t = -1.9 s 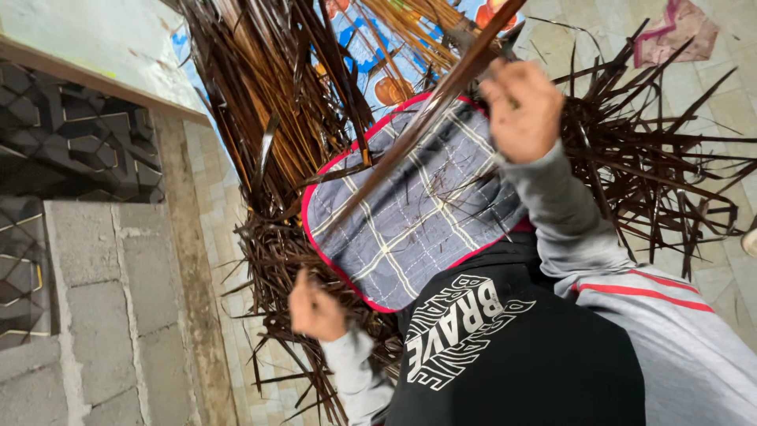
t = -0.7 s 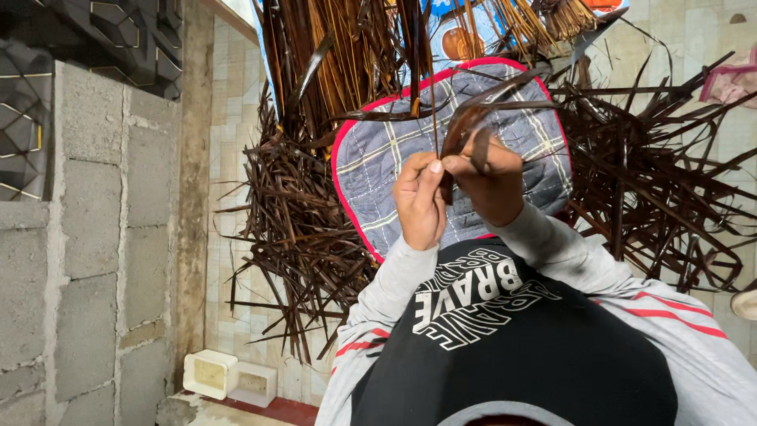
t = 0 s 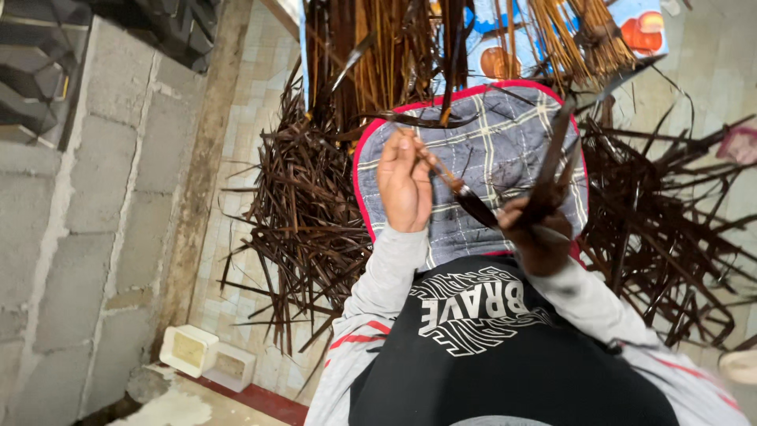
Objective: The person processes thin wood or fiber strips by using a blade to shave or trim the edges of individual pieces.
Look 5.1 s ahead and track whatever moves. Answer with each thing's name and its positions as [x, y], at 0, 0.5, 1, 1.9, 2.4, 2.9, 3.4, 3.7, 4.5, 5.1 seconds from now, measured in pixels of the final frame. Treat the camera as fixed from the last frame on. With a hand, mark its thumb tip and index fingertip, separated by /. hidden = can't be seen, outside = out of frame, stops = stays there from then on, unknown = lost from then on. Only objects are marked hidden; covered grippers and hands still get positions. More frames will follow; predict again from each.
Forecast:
small knife: [542, 225] hidden hidden [490, 203] [492, 216] [479, 203] [477, 202] [487, 192] [489, 206] [502, 191]
thin palm leaf midrib: [414, 95] [378, 94] [389, 77] [525, 140] [629, 150] [577, 134] [602, 138] [565, 125] [611, 132] [569, 117]
left hand: [408, 141]/[413, 133] [381, 132]/[388, 122] [405, 144]/[412, 132] [473, 192]/[477, 185] [475, 203]/[481, 200] [471, 197]/[473, 193] [478, 199]/[473, 198] [471, 195]/[475, 189] [474, 200]/[479, 197] [468, 207]/[472, 203]

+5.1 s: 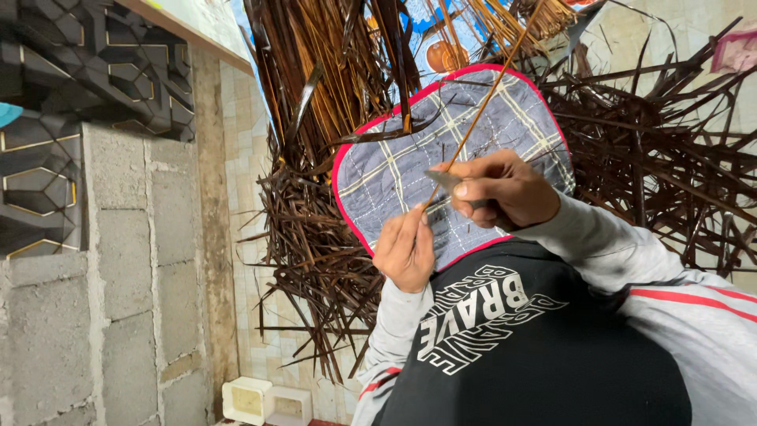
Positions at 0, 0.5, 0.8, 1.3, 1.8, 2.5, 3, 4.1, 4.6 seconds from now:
small knife: [453, 185] [445, 185] [438, 216] [439, 215] [445, 205] [465, 150] [444, 215] [446, 225] [441, 216]
thin palm leaf midrib: [487, 98] [460, 136] [445, 131] [454, 129] [446, 140] [455, 148] [449, 150] [466, 149] [430, 143]
left hand: [420, 212]/[423, 207] [415, 216]/[416, 208] [416, 211]/[415, 204] [424, 214]/[425, 210] [434, 223]/[444, 223] [434, 242]/[443, 241] [427, 230]/[433, 226] [427, 234]/[437, 231] [421, 231]/[427, 217]
right hand: [463, 191]/[441, 172] [451, 198]/[434, 183] [447, 224]/[425, 195] [447, 221]/[418, 213] [460, 210]/[440, 206] [475, 161]/[455, 141] [453, 218]/[428, 201] [456, 229]/[428, 208] [453, 220]/[432, 201]

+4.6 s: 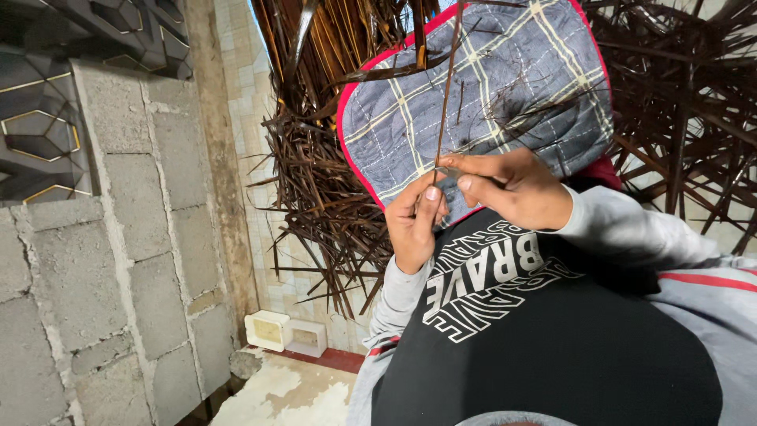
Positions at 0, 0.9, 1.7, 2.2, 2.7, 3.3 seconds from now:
small knife: [457, 175] [455, 171] [477, 123] [473, 123] [475, 108] [480, 131]
thin palm leaf midrib: [448, 85] [442, 81] [472, 90] [468, 78] [479, 68] [486, 75]
left hand: [433, 191]/[441, 174] [429, 186]/[429, 162] [433, 203]/[437, 184] [421, 216]/[425, 200] [424, 185]/[422, 166] [432, 180]/[436, 170]
right hand: [470, 179]/[447, 157] [464, 175]/[440, 156] [480, 139]/[457, 110] [478, 135]/[454, 104] [476, 117]/[465, 82] [483, 140]/[458, 107]

